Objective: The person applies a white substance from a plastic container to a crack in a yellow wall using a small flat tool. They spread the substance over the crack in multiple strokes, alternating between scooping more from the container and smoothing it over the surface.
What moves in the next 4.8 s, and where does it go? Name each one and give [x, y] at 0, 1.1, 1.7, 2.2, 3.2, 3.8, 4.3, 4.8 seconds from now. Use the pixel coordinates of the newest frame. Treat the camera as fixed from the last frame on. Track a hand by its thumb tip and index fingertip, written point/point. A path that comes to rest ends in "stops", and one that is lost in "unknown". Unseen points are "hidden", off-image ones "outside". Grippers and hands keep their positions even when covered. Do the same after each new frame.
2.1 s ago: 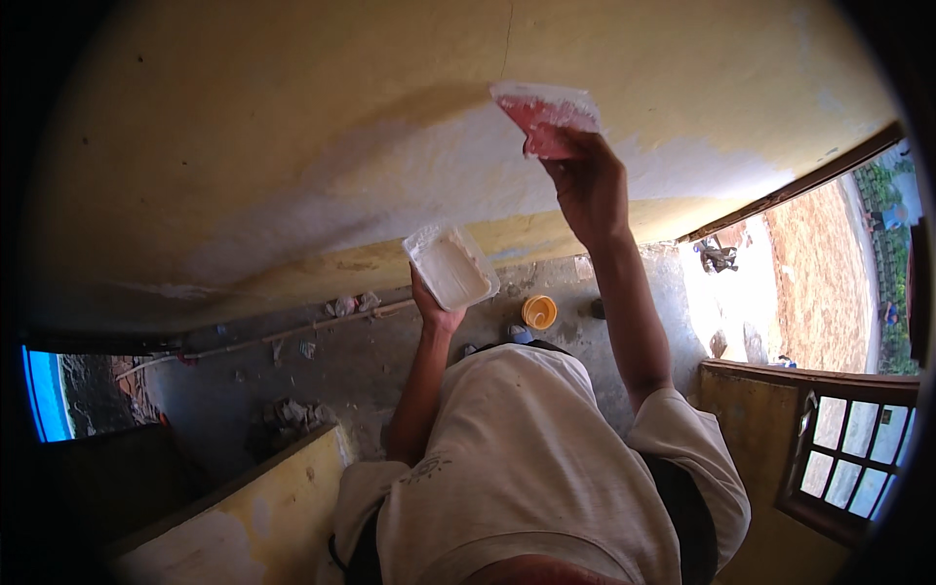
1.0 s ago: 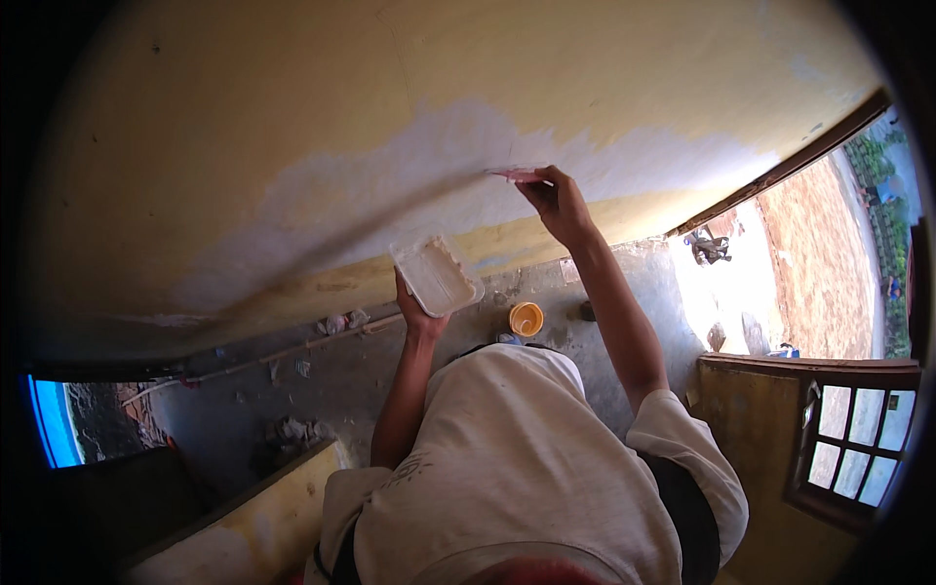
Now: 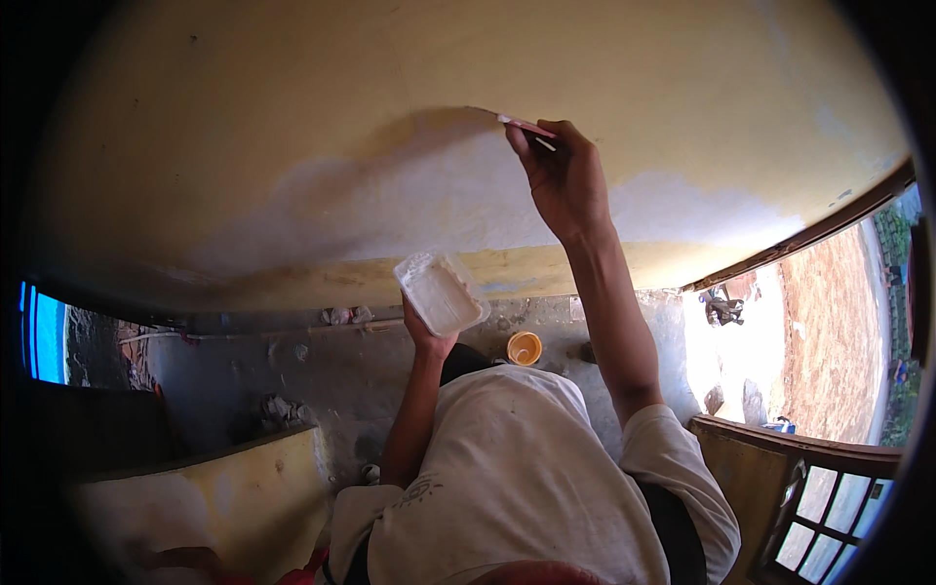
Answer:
red plastic putty scraper: [521, 124] [449, 169] [420, 104] [477, 227] [543, 206] [554, 216] [591, 102] [547, 212]
clear plastic container of white putty: [442, 292] [397, 291] [387, 292] [395, 294] [430, 289] [464, 292] stops
left hand: [407, 287]/[429, 265] [363, 285]/[388, 266] [357, 281]/[382, 265] [366, 281]/[393, 269] [397, 275]/[425, 260] [429, 281]/[456, 264] [429, 285]/[456, 267] [432, 289]/[457, 270]
right hand: [553, 120]/[534, 121] [482, 184]/[459, 180] [459, 113]/[433, 110] [488, 231]/[479, 230] [568, 204]/[555, 205] [576, 222]/[560, 221] [633, 114]/[609, 110] [564, 214]/[545, 214]

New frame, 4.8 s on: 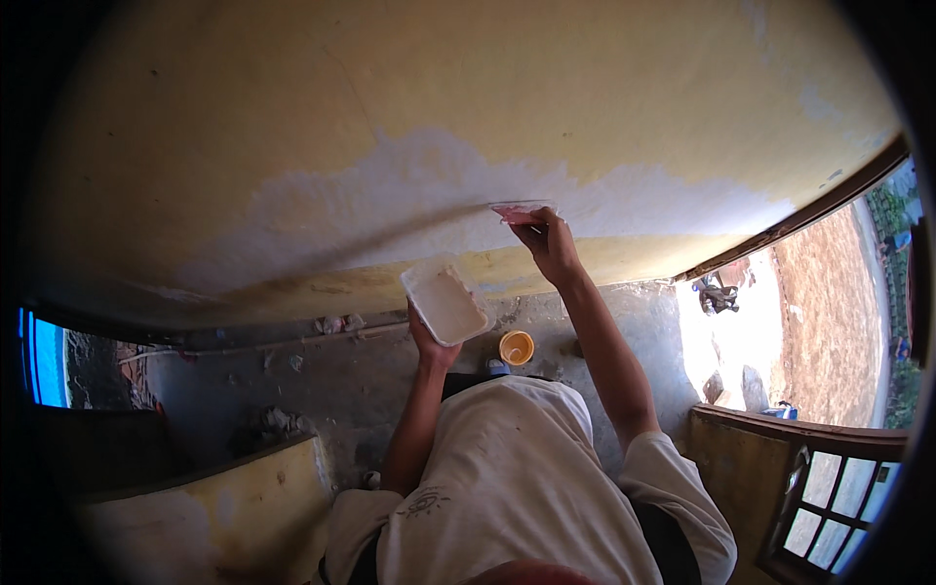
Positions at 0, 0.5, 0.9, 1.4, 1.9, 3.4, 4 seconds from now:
red plastic putty scraper: [521, 212] [543, 163] [474, 195] [457, 174] [417, 180] [355, 322] [357, 331]
clear plastic container of white putty: [446, 303] [436, 302] [417, 303] [405, 292] [379, 294] [359, 322] [360, 330]
left hand: [412, 296]/[436, 275] [402, 301]/[426, 280] [384, 301]/[405, 280] [372, 287]/[396, 267] [349, 290]/[372, 270] [330, 304]/[368, 296] [345, 312]/[374, 306]
right hand: [538, 212]/[519, 213] [573, 179]/[553, 175] [492, 194]/[479, 201] [488, 185]/[468, 183] [443, 169]/[426, 177] [361, 319]/[370, 307] [364, 326]/[373, 316]

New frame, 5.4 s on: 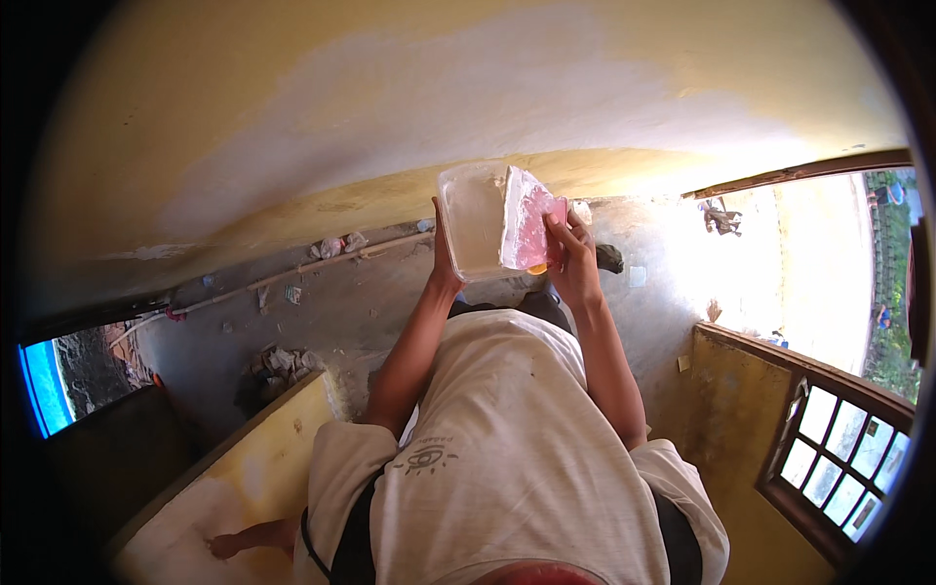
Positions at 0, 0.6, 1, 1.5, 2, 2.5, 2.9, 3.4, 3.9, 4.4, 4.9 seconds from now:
red plastic putty scraper: [529, 219] [668, 147] [674, 83] [675, 128] [749, 73] [677, 81] [676, 119] [729, 71] [692, 92] [654, 139] [726, 94]
clear plastic container of white putty: [480, 221] [570, 205] [566, 204] [564, 176] [549, 190] [547, 202] [562, 208] [563, 218] [573, 203] [577, 190] [571, 186]
left hand: [438, 203]/[488, 191] [539, 191]/[568, 178] [534, 194]/[560, 177] [533, 153]/[569, 146] [521, 167]/[553, 160] [516, 186]/[547, 175] [531, 198]/[556, 183] [538, 210]/[561, 192] [543, 189]/[569, 176] [549, 181]/[575, 167] [541, 170]/[571, 157]
right hand: [555, 216]/[546, 207] [691, 159]/[678, 155] [700, 90]/[684, 84] [697, 135]/[681, 133] [778, 86]/[768, 86] [704, 88]/[693, 88] [701, 127]/[687, 123] [755, 90]/[744, 82] [715, 94]/[699, 90] [673, 139]/[659, 138] [757, 118]/[747, 110]

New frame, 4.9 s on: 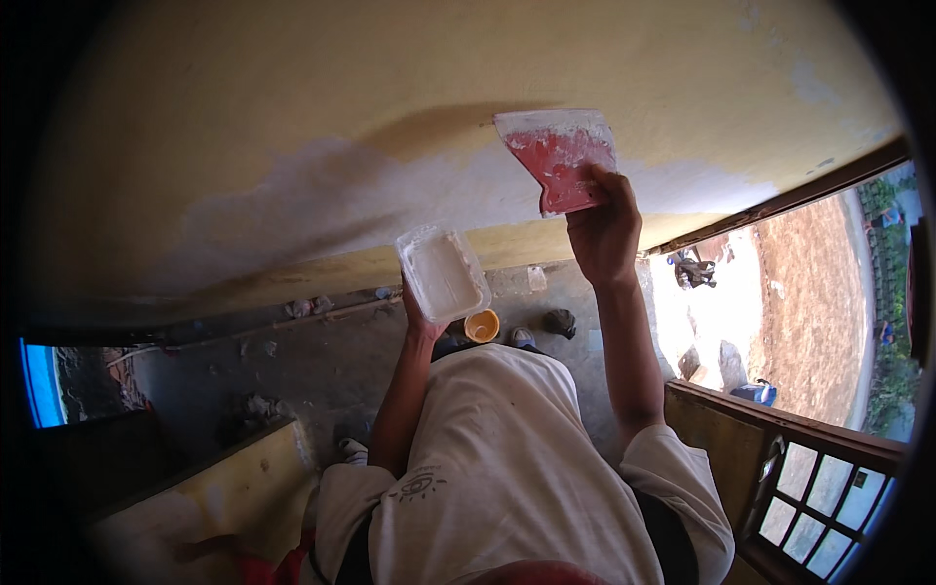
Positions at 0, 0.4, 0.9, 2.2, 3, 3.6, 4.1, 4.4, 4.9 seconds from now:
red plastic putty scraper: [559, 155] [536, 163] [529, 215] [469, 217] [504, 222] [521, 163] [456, 138] [465, 217] [485, 142]
clear plastic container of white putty: [442, 273] [439, 273] [444, 275] [402, 287] [406, 272] [422, 270] [411, 281] stops
left hand: [409, 261]/[444, 244] [406, 261]/[440, 244] [411, 271]/[443, 253] [368, 284]/[394, 260] [375, 255]/[408, 242] [387, 251]/[424, 238] [375, 266]/[407, 249] stops
right hand: [610, 173]/[590, 167] [573, 158]/[552, 160] [551, 212]/[531, 214] [496, 216]/[476, 218] [521, 225]/[510, 227] [555, 174]/[538, 174] [498, 133]/[471, 131] [488, 217]/[470, 218] [530, 163]/[504, 158]

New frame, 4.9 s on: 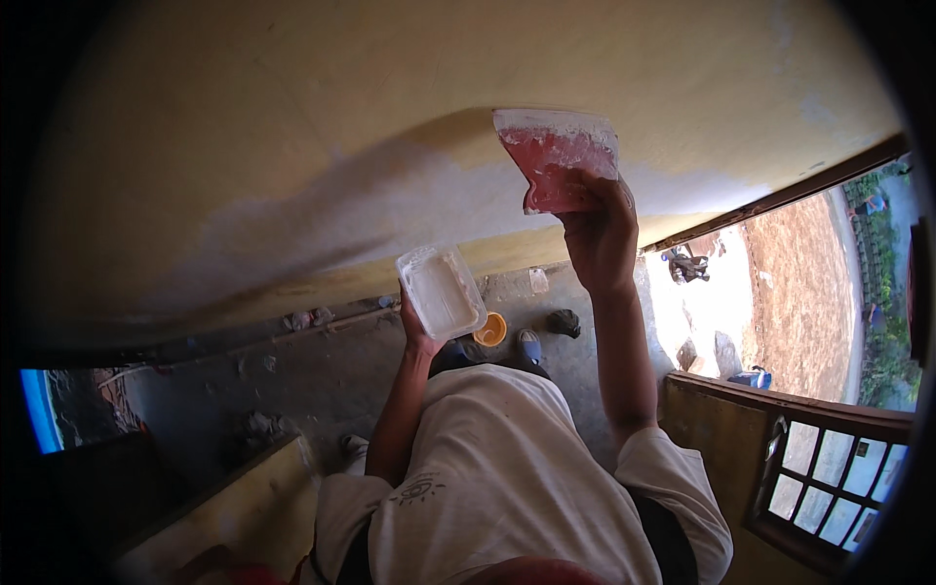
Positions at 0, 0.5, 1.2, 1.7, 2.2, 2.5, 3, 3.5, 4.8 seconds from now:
red plastic putty scraper: [557, 155] [547, 210] [550, 212] [517, 156] [502, 227] [545, 160] [531, 229] [646, 140] [581, 227]
clear plastic container of white putty: [442, 292] [447, 289] [465, 285] [441, 293] [434, 291] [430, 282] [443, 282] hidden [497, 295]
left hand: [408, 279]/[437, 261] [411, 274]/[445, 259] [431, 273]/[459, 254] [408, 286]/[436, 265] [400, 275]/[430, 258] [398, 270]/[431, 254] [412, 267]/[446, 253] unknown
right hand: [599, 176]/[576, 171] [565, 213]/[555, 213] [579, 217]/[564, 216] [558, 146]/[532, 145] [526, 229]/[506, 230] [586, 159]/[566, 158] [549, 231]/[534, 234] [671, 176]/[652, 166] [596, 250]/[585, 238]

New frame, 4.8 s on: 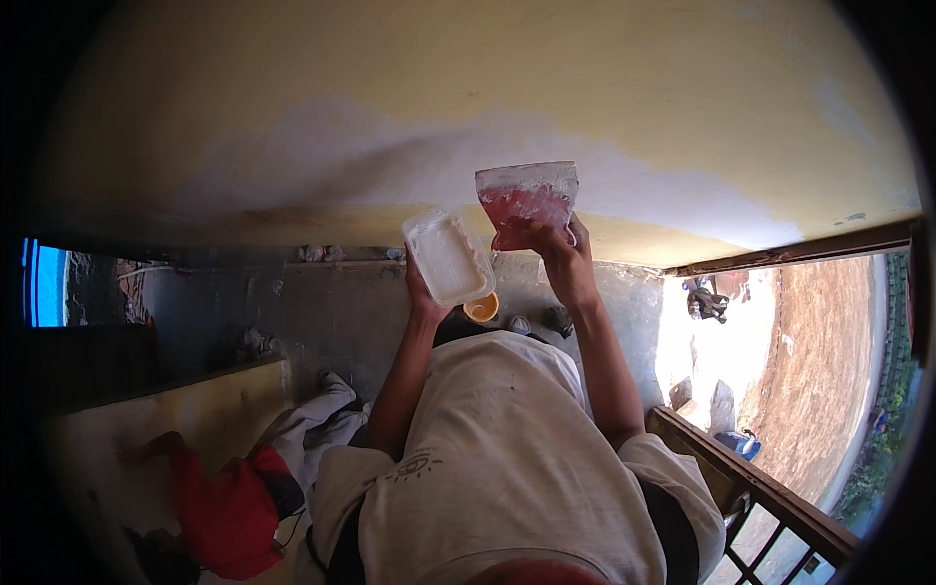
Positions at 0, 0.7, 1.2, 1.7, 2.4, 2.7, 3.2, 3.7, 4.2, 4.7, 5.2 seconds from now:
red plastic putty scraper: [526, 202] [537, 281] [539, 286] [531, 279] [528, 284] [528, 286] [547, 284] [547, 272] [553, 270] [555, 273] [552, 259]
clear plastic container of white putty: [448, 257] [513, 286] [528, 283] [524, 282] [518, 287] [518, 290] [517, 290] [520, 282] [525, 278] [532, 273] [510, 266]
left hand: [410, 243]/[445, 227] [475, 267]/[518, 255] [499, 272]/[534, 259] [495, 264]/[531, 256] [495, 265]/[533, 252] [480, 267]/[531, 257] [479, 268]/[533, 259] [484, 260]/[526, 246] [481, 254]/[532, 244] [488, 250]/[546, 244] [479, 247]/[526, 236]
right hand: [539, 230]/[530, 214] [554, 277]/[560, 268] [548, 287]/[557, 278] [541, 280]/[548, 272] [538, 279]/[544, 277] [541, 279]/[546, 277] [561, 279]/[568, 279] [553, 271]/[566, 272] [559, 273]/[574, 262] [563, 265]/[573, 261] [575, 262]/[568, 253]

